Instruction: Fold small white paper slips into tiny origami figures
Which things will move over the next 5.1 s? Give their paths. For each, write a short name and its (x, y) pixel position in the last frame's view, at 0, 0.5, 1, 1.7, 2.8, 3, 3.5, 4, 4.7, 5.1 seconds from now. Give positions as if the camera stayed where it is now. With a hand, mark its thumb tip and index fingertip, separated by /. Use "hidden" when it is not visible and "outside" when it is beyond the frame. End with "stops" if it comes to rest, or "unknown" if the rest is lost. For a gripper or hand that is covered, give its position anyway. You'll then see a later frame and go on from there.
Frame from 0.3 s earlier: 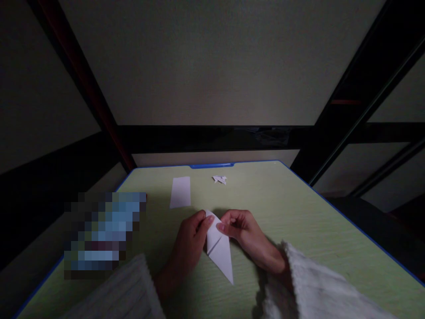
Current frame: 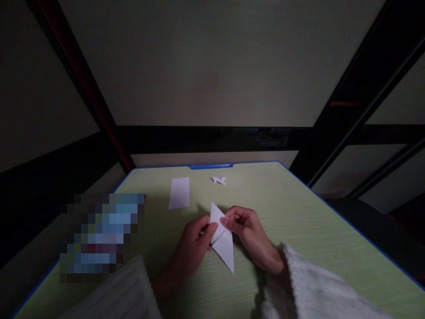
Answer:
white paper slip: (222, 236) (223, 227) (226, 237) (229, 242) (229, 230) (225, 234) (215, 227) (215, 227) (214, 242) (215, 237)
left hand: (218, 223)/(214, 237) (218, 225)/(212, 239) (221, 231)/(212, 247) (223, 236)/(212, 253) (217, 225)/(215, 240) (219, 226)/(215, 241) (209, 217)/(204, 230) (213, 220)/(211, 224) (217, 234)/(213, 239) (216, 227)/(215, 237)
right hand: (219, 220)/(224, 226) (224, 213)/(228, 219) (221, 222)/(223, 227) (232, 207)/(234, 214) (238, 200)/(240, 208) (234, 201)/(236, 209) (223, 219)/(226, 216) (223, 236)/(218, 223) (226, 238)/(227, 254) (220, 229)/(226, 239)

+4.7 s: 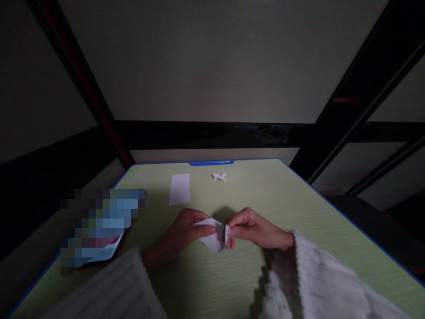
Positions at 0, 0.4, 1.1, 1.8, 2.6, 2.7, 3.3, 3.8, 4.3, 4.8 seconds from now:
white paper slip: (215, 237) (215, 232) (218, 238) (215, 233) (217, 233) (216, 233) (211, 228) (219, 227) (219, 255) (214, 237)
left hand: (218, 229)/(214, 234) (217, 222)/(216, 232) (220, 231)/(220, 237) (215, 222)/(216, 233) (215, 224)/(214, 237) (215, 225)/(213, 238) (210, 218)/(208, 228) (215, 222)/(212, 234) (218, 226)/(209, 239) (209, 212)/(200, 224)
right hand: (227, 233)/(228, 249) (221, 224)/(227, 234) (220, 229)/(228, 233) (218, 222)/(223, 218) (223, 214)/(229, 225) (222, 214)/(229, 226) (220, 218)/(227, 225) (226, 209)/(230, 223) (219, 230)/(229, 241) (223, 222)/(229, 231)

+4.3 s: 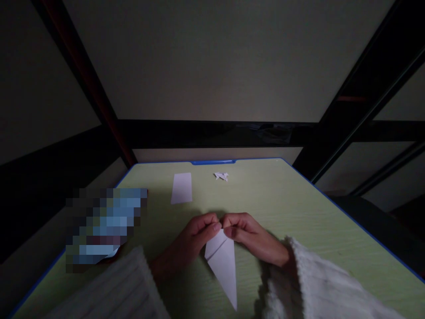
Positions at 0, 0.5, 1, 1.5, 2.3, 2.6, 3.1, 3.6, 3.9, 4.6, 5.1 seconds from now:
white paper slip: (222, 254) (217, 236) (216, 226) (210, 228) (218, 231) (217, 236) (217, 236) (216, 229) (225, 230) (221, 223) (225, 244)
left hand: (221, 225)/(212, 238) (211, 211)/(203, 223) (218, 215)/(213, 226) (214, 217)/(210, 226) (220, 230)/(219, 233) (220, 223)/(213, 237) (220, 222)/(211, 238) (217, 217)/(214, 234) (220, 224)/(217, 239) (213, 215)/(211, 232) (221, 225)/(217, 239)
right hand: (222, 230)/(232, 241) (226, 221)/(232, 230) (222, 225)/(225, 215) (221, 241)/(216, 236) (219, 223)/(228, 228) (219, 226)/(227, 233) (220, 224)/(227, 233) (218, 222)/(225, 230) (225, 212)/(230, 221) (224, 214)/(230, 230) (221, 226)/(229, 235)

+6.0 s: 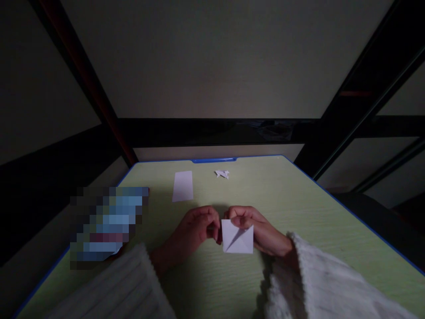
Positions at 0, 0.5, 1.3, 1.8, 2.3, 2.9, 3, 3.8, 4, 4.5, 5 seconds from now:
white paper slip: (237, 237) (225, 237) (223, 225) (224, 221) (214, 226) (222, 220) (223, 218) (217, 210) (217, 209) (217, 211) (218, 223)
left hand: (217, 218)/(215, 231) (219, 217)/(211, 222) (216, 210)/(211, 224) (217, 214)/(219, 208) (216, 209)/(211, 221) (225, 224)/(217, 215) (230, 234)/(222, 213) (210, 205)/(208, 206) (209, 203)/(207, 206) (209, 203)/(207, 204) (216, 210)/(210, 206)
right hand: (230, 222)/(236, 230) (232, 225)/(236, 230) (226, 215)/(230, 221) (226, 213)/(227, 215) (221, 227)/(222, 223) (221, 217)/(229, 225) (223, 211)/(231, 221) (219, 226)/(225, 226) (220, 224)/(227, 224) (223, 229)/(228, 220) (228, 210)/(227, 219)

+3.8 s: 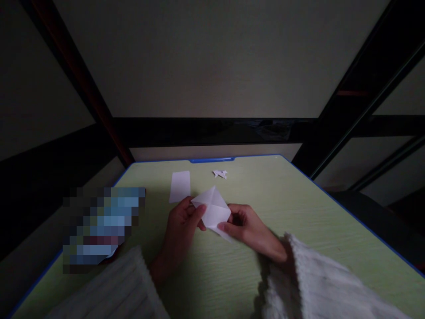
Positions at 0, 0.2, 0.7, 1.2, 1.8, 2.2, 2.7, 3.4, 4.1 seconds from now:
white paper slip: (214, 211) (213, 210) (213, 213) (215, 225) (210, 227) (210, 228) (219, 228) (220, 234) (225, 237)
left hand: (207, 206)/(205, 207) (206, 205)/(203, 207) (206, 204)/(204, 205) (212, 211)/(206, 207) (206, 205)/(198, 202) (208, 207)/(201, 205) (212, 215)/(219, 212) (218, 220)/(215, 211) (218, 219)/(223, 212)
right hand: (216, 227)/(222, 227) (216, 226)/(224, 225) (220, 231)/(224, 222) (224, 212)/(224, 220) (217, 244)/(218, 237) (215, 236)/(220, 231) (225, 210)/(229, 216) (222, 214)/(221, 217) (221, 213)/(225, 217)

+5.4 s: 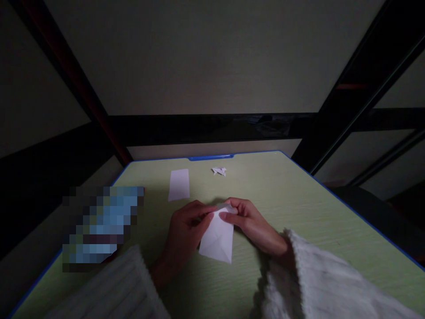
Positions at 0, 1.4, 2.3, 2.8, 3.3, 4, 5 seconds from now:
white paper slip: (218, 235) (221, 240) (217, 244) (214, 242) (210, 239) (215, 248) (223, 200)
left hand: (213, 215)/(220, 211) (217, 219)/(216, 226) (218, 218)/(214, 231) (216, 216)/(211, 228) (215, 214)/(211, 224) (216, 214)/(206, 229) (217, 215)/(220, 229)
right hand: (218, 215)/(224, 216) (221, 212)/(223, 220) (219, 223)/(225, 226) (217, 220)/(223, 225) (220, 211)/(225, 228) (215, 223)/(225, 235) (228, 201)/(233, 203)

